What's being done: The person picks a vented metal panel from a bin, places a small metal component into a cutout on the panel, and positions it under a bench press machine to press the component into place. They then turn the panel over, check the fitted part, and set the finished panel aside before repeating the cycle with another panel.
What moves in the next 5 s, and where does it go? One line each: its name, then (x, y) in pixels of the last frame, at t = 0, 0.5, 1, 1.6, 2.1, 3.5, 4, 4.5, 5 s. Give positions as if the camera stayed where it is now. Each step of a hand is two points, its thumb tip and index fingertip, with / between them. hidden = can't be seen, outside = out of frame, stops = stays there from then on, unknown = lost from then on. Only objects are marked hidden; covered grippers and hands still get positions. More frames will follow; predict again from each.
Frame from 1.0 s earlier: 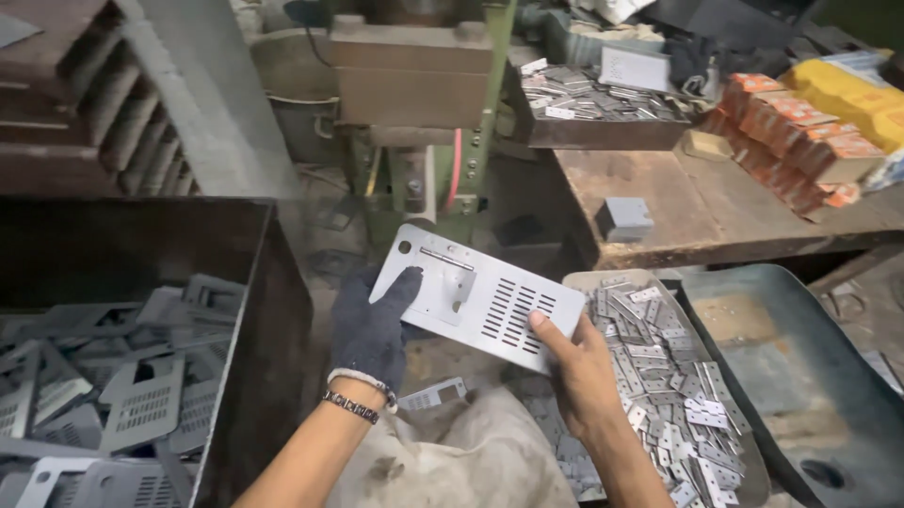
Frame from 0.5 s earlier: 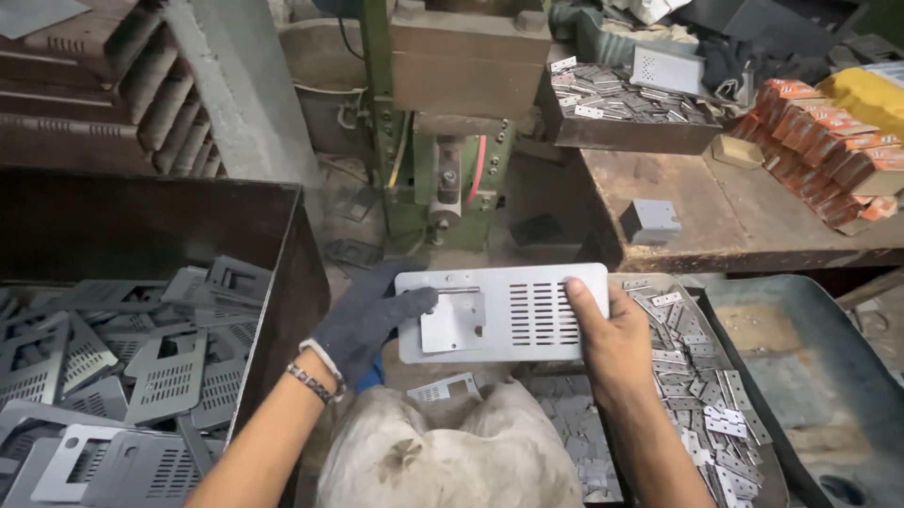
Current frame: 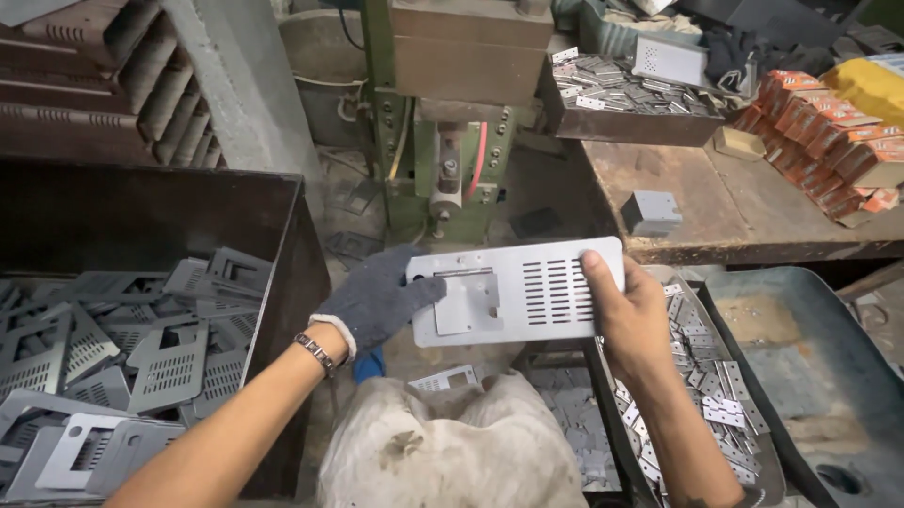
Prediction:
vented grey metal panel with hinged flap: (514, 292) (501, 297) (520, 297) (528, 277) (543, 266) (477, 180) (477, 185) (491, 179) (520, 177)
left hand: (442, 284)/(430, 271) (459, 302)/(446, 244) (496, 300)/(476, 274) (478, 289)/(446, 248) (469, 279)/(471, 250) (410, 169)/(419, 174) (409, 173)/(416, 179) (423, 175)/(430, 169) (451, 186)/(457, 172)
right hand: (592, 256)/(574, 259) (559, 252)/(550, 259) (569, 248)/(570, 257) (606, 244)/(589, 247) (633, 238)/(608, 237) (542, 162)/(535, 166) (540, 163)/(531, 172) (555, 162)/(548, 164) (589, 155)/(581, 159)

